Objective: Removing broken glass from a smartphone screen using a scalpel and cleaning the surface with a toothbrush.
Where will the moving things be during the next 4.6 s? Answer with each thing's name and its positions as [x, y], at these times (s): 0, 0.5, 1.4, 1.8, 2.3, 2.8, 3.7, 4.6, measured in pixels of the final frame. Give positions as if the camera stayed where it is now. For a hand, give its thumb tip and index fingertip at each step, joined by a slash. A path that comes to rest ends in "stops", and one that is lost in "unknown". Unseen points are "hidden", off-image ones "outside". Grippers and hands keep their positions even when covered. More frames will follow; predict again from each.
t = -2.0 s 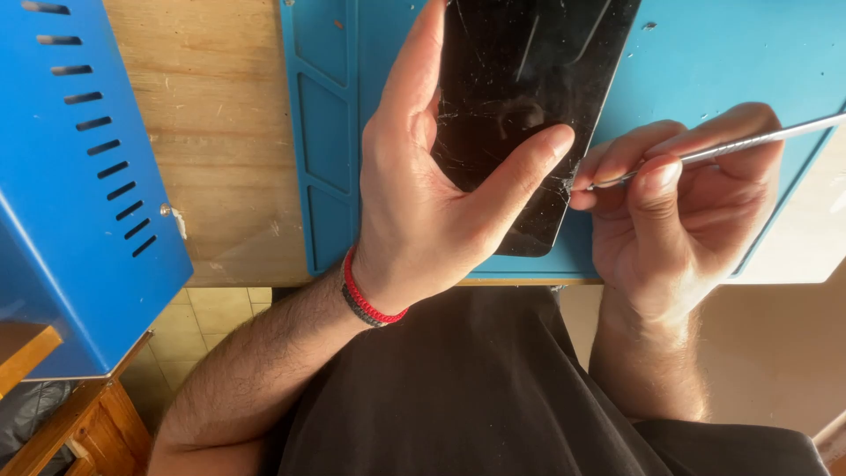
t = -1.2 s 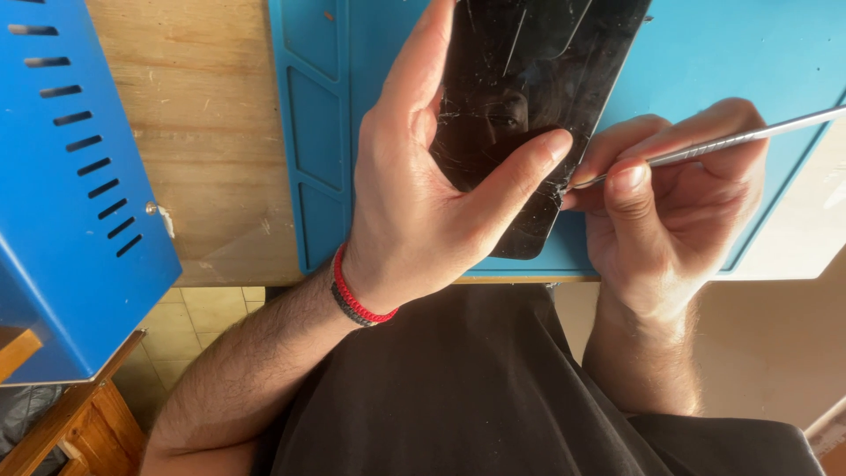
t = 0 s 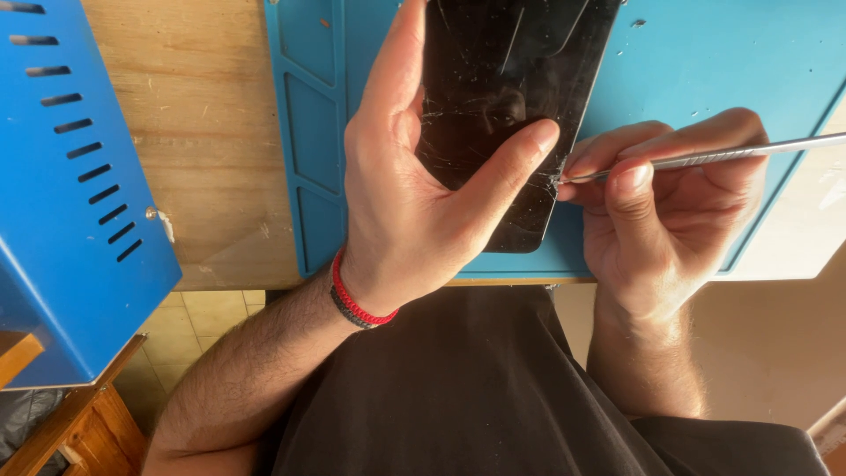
cracked black smartphone screen: [509, 77] [510, 78] [508, 79] [518, 84] [532, 89] [491, 55] [477, 56] [481, 56]
silver metal scalpel: [716, 156] [713, 156] [711, 139] [704, 129] [695, 108] [740, 152] [727, 148] [720, 139]
left hand: [548, 127]/outside [548, 128]/outside [547, 129]/outside [549, 141]/outside [557, 141]/outside [540, 115]/[434, 22] [514, 100]/[430, 69] [505, 98]/[419, 27]
right hand: [626, 161]/[648, 155] [623, 159]/[643, 152] [620, 154]/[637, 153] [613, 155]/[628, 155] [592, 174]/[611, 154] [653, 133]/[661, 147] [644, 127]/[656, 137] [628, 129]/[645, 140]

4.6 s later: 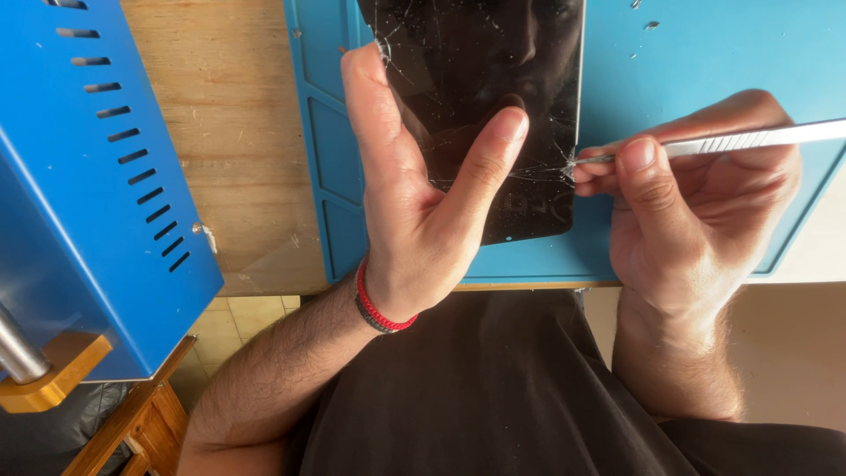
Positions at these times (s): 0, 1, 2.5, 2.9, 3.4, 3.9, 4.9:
cracked black smartphone screen: [482, 77] [473, 73] [491, 70] [497, 75] [499, 85] [504, 82] [495, 89]
silver metal scalpel: [734, 141] [731, 136] [735, 136] [735, 132] [748, 148] [741, 180] [724, 187]
left hand: [508, 113]/[423, 55] [503, 106]/[429, 68] [511, 99]/[449, 58] [519, 88]/[460, 59] [523, 95]/[463, 38] [529, 103]/[460, 35] [523, 109]/[450, 53]
right hand: [637, 135]/[657, 144] [618, 134]/[639, 148] [613, 152]/[622, 156] [622, 136]/[627, 150] [623, 146]/[631, 157] [620, 173]/[631, 178] [618, 174]/[623, 177]

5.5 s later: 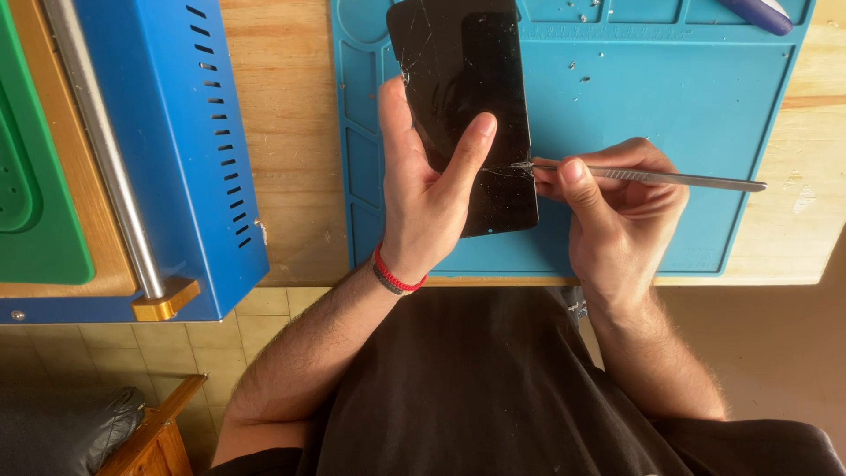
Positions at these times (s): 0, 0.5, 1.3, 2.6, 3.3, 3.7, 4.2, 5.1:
cracked black smartphone screen: [465, 106] [462, 107] [440, 127] [396, 109] [436, 106] [482, 106] [491, 111] [508, 116]
silver metal scalpel: [637, 176] [634, 184] [619, 237] [623, 207] [726, 48] [642, 166] [629, 170] [635, 148]
left hand: [484, 116]/[437, 99] [479, 117]/[437, 103] [475, 167]/[398, 153] [425, 116]/[371, 96] [461, 126]/[415, 102] [500, 134]/[443, 68] [504, 132]/[453, 61] [512, 137]/[465, 61]
right hand: [569, 161]/[573, 170] [563, 167]/[573, 178] [576, 178]/[553, 167] [567, 138]/[588, 158] [731, 72]/outside [579, 163]/[602, 164] [566, 165]/[596, 167] [568, 179]/[593, 166]

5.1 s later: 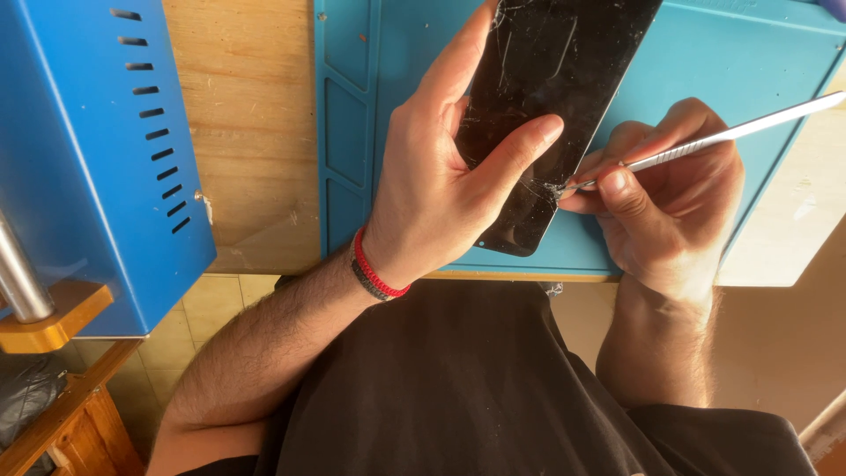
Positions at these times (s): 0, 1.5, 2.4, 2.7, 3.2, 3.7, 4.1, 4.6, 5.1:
silver metal scalpel: [695, 145] [686, 143] [690, 155] [681, 133] [688, 140] [690, 140] [692, 144] [684, 151] [697, 172]
right hand: [607, 175]/[635, 160] [602, 172]/[627, 158] [599, 164]/[635, 160] [598, 160]/[619, 160] [614, 155]/[621, 157] [614, 157]/[624, 159] [612, 158]/[631, 162] [602, 169]/[618, 163] [615, 169]/[641, 166]

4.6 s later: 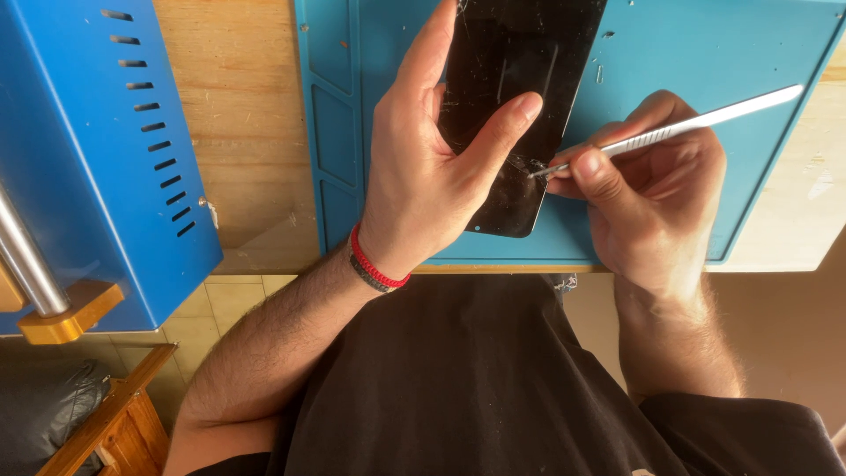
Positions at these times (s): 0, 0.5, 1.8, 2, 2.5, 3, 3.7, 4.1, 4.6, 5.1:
cracked black smartphone screen: [517, 74] [521, 79] [517, 79] [518, 80] [515, 83] [526, 93] [532, 103] [526, 97] [457, 69] [555, 165]
silver metal scalpel: [664, 132] [675, 152] [673, 142] [684, 142] [665, 141] [657, 141] [646, 142] [664, 139] [691, 130] [674, 146]
left hand: [530, 98]/outside [536, 103]/outside [534, 98]/[505, 67] [537, 98]/[508, 19] [535, 102]/[510, 39] [542, 112]/[522, 39] [544, 126]/[533, 74] [539, 112]/[522, 31] [495, 122]/[384, 52] [536, 189]/[471, 187]
right hand: [581, 155]/[601, 149] [592, 154]/[622, 150] [591, 161]/[626, 151] [605, 147]/[640, 143] [578, 155]/[619, 146] [576, 168]/[616, 149] [564, 180]/[597, 158] [606, 165]/[634, 149] [607, 175]/[606, 166] [563, 169]/[573, 172]

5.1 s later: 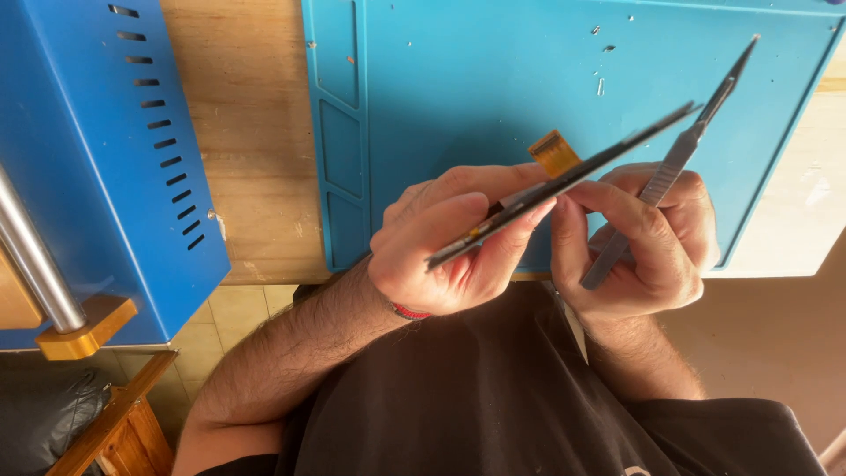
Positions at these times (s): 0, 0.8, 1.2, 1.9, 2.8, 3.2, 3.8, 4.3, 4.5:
cracked black smartphone screen: [560, 182] [436, 105] [413, 73] [508, 83] [504, 93] [509, 94] [505, 93] [506, 94] [497, 95]
silver metal scalpel: [674, 161] [702, 49] [769, 26] [705, 155] [666, 168] [658, 156] [659, 161] [656, 160] [663, 162]
left hand: [541, 205]/[480, 205] [479, 162]/[383, 183] [465, 145]/[352, 108] [510, 140]/[434, 34] [516, 126]/[435, 27] [520, 125]/[443, 29] [517, 124]/[440, 29] [521, 124]/[449, 30] [515, 120]/[445, 22]
right hand: [566, 183]/[576, 185] [643, 71]/[633, 93] [751, 45]/[792, 40] [703, 151]/[707, 150] [614, 161]/[642, 161] [617, 157]/[636, 158] [613, 155]/[636, 162] [612, 157]/[635, 163] [619, 158]/[641, 162]

